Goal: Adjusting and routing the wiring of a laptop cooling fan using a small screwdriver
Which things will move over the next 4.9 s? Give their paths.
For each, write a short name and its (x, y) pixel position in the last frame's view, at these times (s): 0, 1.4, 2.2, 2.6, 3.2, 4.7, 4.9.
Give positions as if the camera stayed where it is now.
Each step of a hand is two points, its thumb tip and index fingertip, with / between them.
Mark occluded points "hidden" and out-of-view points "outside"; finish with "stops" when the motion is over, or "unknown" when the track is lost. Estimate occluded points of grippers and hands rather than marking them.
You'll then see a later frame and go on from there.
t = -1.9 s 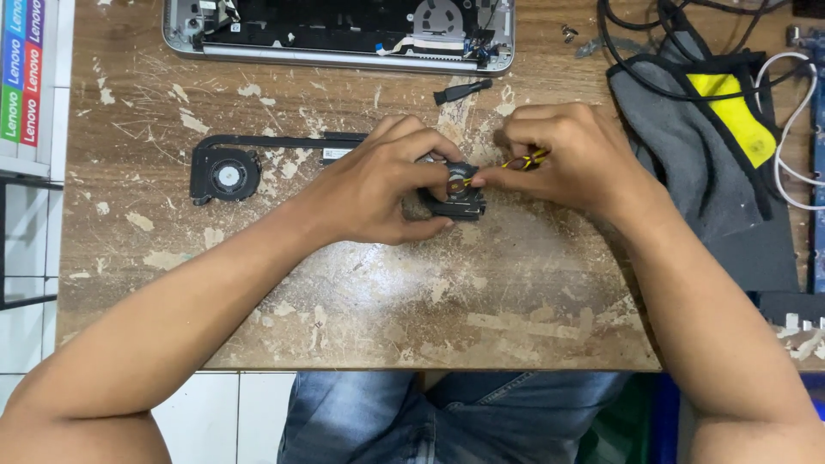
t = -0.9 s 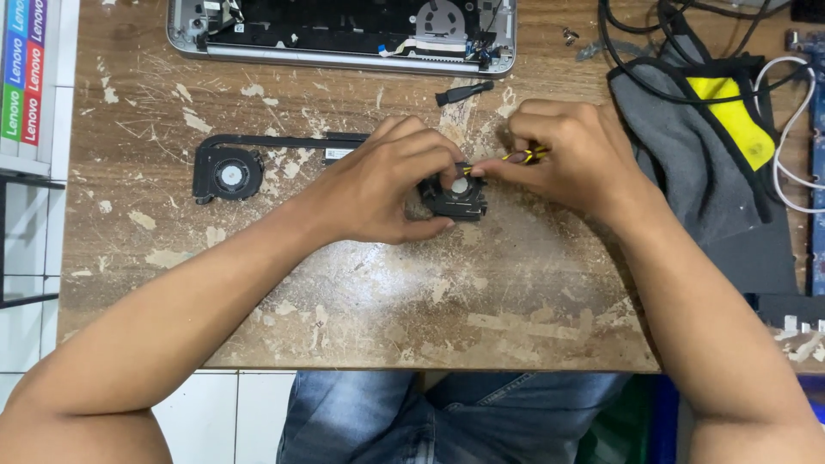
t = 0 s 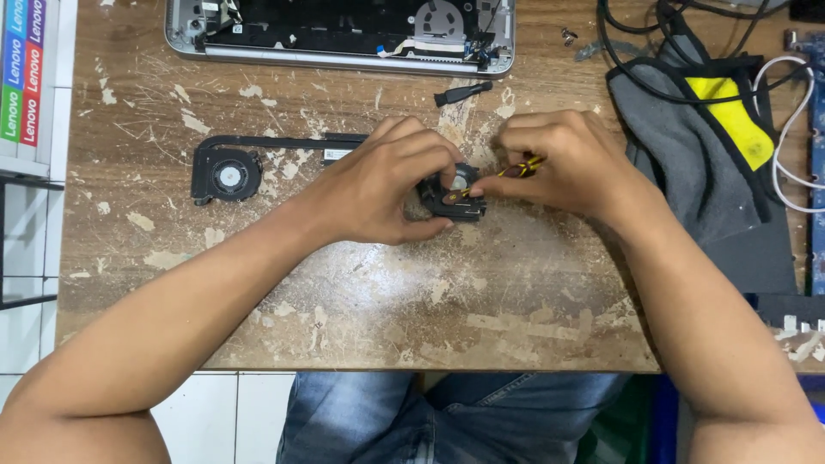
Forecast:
small yellow and black tool: (498, 178) (508, 155) (509, 155) (507, 158) (505, 163) (498, 177) (507, 162)
right hand: (478, 187)/(525, 171) (474, 174)/(528, 159) (478, 174)/(527, 162) (479, 173)/(526, 163) (479, 170)/(526, 165) (479, 188)/(528, 173) (483, 168)/(532, 161)

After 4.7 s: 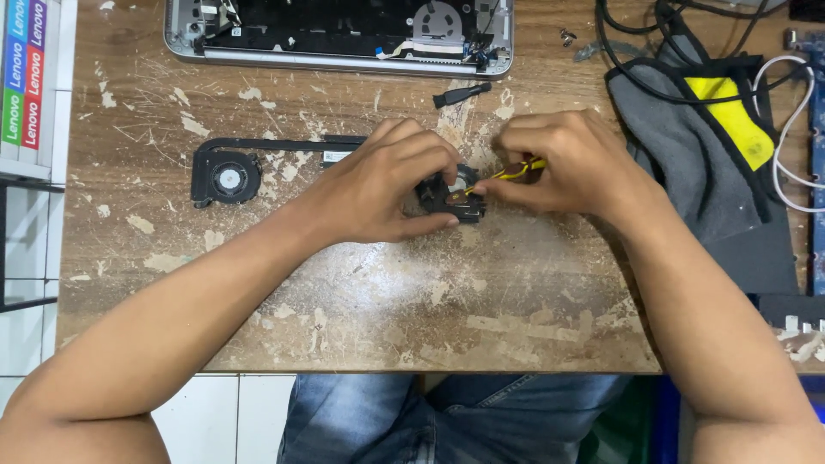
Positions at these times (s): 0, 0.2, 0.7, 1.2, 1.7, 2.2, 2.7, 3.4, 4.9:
black laptop fan and heatsink assembly: (342, 153) (343, 153) (342, 155) (343, 157) (344, 158) (344, 157) (344, 157) (346, 156) (411, 195)
small yellow and black tool: (498, 178) (506, 163) (504, 168) (493, 174) (497, 172) (500, 164) (498, 167) (495, 165) (491, 168)
left hand: (455, 231)/(447, 189) (455, 230)/(451, 190) (455, 232)/(448, 193) (456, 229)/(450, 191) (457, 224)/(450, 190) (456, 225)/(453, 187) (455, 225)/(455, 189) (337, 183)/(334, 135) (404, 217)/(402, 185)
right hand: (479, 189)/(527, 174) (482, 170)/(531, 163) (483, 173)/(533, 168) (478, 182)/(522, 171) (480, 183)/(532, 172) (481, 181)/(518, 173) (480, 180)/(518, 171) (480, 180)/(515, 167) (482, 165)/(510, 163)

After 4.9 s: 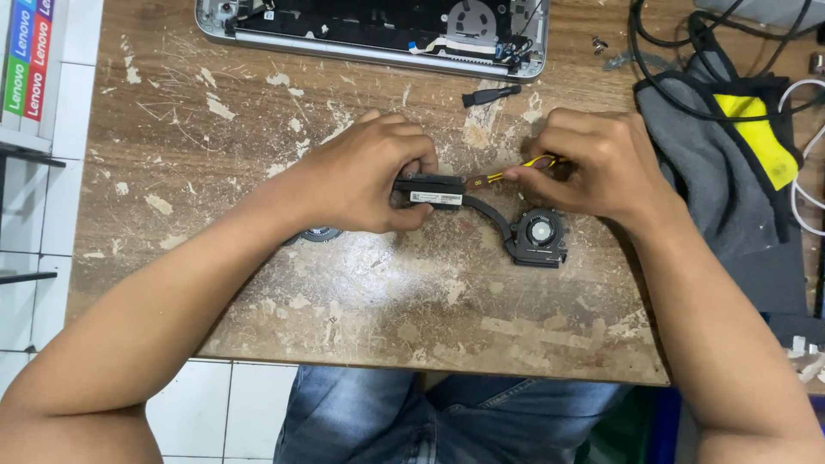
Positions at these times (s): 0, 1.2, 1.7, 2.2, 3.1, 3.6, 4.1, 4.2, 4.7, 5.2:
small yellow and black tool: (513, 171) (510, 177) (493, 190) (499, 185) (462, 185) (489, 192) (470, 184) (472, 184) (463, 182) (454, 180)
left hand: (424, 215)/(424, 182) (406, 179)/(421, 189) (408, 179)/(421, 190) (409, 170)/(417, 192) (417, 154)/(412, 193) (410, 154)/(421, 194) (411, 160)/(411, 195) (412, 160)/(419, 193) (415, 159)/(426, 189) (415, 161)/(423, 187)
right hand: (504, 168)/(533, 167) (503, 175)/(529, 174) (482, 196)/(510, 192) (487, 192)/(517, 189) (451, 189)/(488, 191) (478, 192)/(509, 195) (464, 187)/(498, 192) (467, 183)/(502, 191) (457, 184)/(495, 191) (439, 183)/(475, 187)

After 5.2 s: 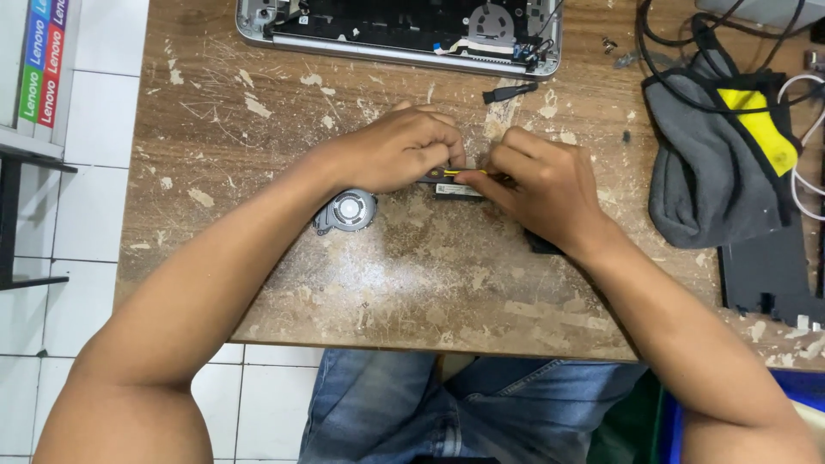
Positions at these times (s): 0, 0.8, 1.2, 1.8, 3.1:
small yellow and black tool: (477, 171) (527, 165) (510, 173) (480, 169) (474, 185)
left hand: (441, 153)/(447, 179) (449, 158)/(439, 181) (447, 166)/(442, 179) (449, 151)/(438, 178) (459, 156)/(447, 175)
right hand: (463, 174)/(497, 178) (514, 167)/(547, 171) (503, 175)/(535, 181) (470, 172)/(505, 179) (459, 192)/(500, 187)

